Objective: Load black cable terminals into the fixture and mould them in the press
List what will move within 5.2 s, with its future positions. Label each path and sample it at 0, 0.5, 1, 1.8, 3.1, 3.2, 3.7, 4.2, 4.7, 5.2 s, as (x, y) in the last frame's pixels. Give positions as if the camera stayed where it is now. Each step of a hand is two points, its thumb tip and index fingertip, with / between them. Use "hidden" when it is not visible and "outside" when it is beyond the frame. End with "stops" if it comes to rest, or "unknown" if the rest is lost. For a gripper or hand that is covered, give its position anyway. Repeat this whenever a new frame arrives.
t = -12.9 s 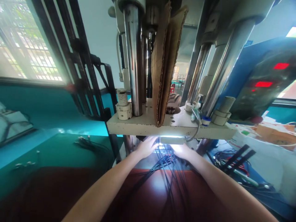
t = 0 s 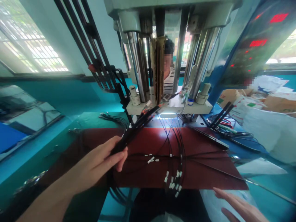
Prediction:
black cable bundle with metal terminals: (124, 142) (183, 171) (192, 155) (201, 150) (198, 154) (201, 157) (203, 159) (201, 154) (200, 155) (198, 151)
long dark slotted fixture bar: (211, 138) (211, 138) (211, 138) hidden (217, 149) (216, 151) (213, 150) (214, 151) (208, 151) (211, 151)
left hand: (123, 151)/(123, 158) (179, 175)/(180, 176) (208, 165)/(201, 161) (219, 156)/(212, 159) (214, 160)/(207, 161) (217, 164)/(210, 164) (218, 167)/(210, 167) (216, 161)/(209, 158) (213, 163)/(210, 164) (208, 155)/(205, 156)

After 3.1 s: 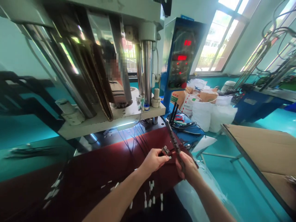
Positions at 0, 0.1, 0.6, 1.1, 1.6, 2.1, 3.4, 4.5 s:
black cable bundle with metal terminals: (158, 157) (161, 158) (163, 159) (161, 155) (161, 156) (159, 153) (156, 151) (152, 150)
long dark slotted fixture bar: (175, 143) (174, 145) (172, 146) (173, 146) (169, 148) (171, 146) (170, 148) (168, 150)
left hand: (171, 157)/(166, 160) (173, 159)/(169, 162) (175, 161)/(170, 164) (173, 156)/(168, 156) (171, 160)/(170, 161) (168, 153)/(165, 155) (164, 147)/(162, 150) (160, 144)/(157, 147)
right hand: (180, 153)/(176, 157) (179, 153)/(172, 155) (175, 154)/(171, 158) (177, 155)/(172, 151) (172, 156)/(168, 149) (175, 155)/(172, 148) (174, 156)/(170, 149) (172, 157)/(168, 150)

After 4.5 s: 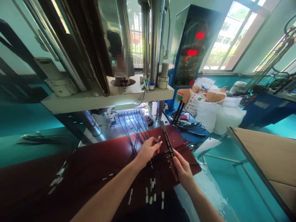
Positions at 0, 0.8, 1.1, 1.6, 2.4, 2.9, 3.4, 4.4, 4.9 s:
black cable bundle with metal terminals: (154, 148) (154, 149) (154, 148) (154, 149) (146, 150) (150, 149) (150, 148) (150, 147) (149, 149)
left hand: (162, 143)/(160, 145) (164, 145)/(161, 149) (164, 144)/(160, 149) (163, 146)/(161, 147) (151, 138)/(150, 141) (159, 143)/(156, 145) (160, 142)/(157, 144) (158, 139)/(155, 141) (149, 129)/(149, 137)

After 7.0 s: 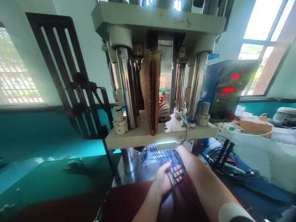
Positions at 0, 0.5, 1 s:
left hand: (171, 162)/(173, 161) (172, 164)/(171, 155) (167, 154)/(174, 152)

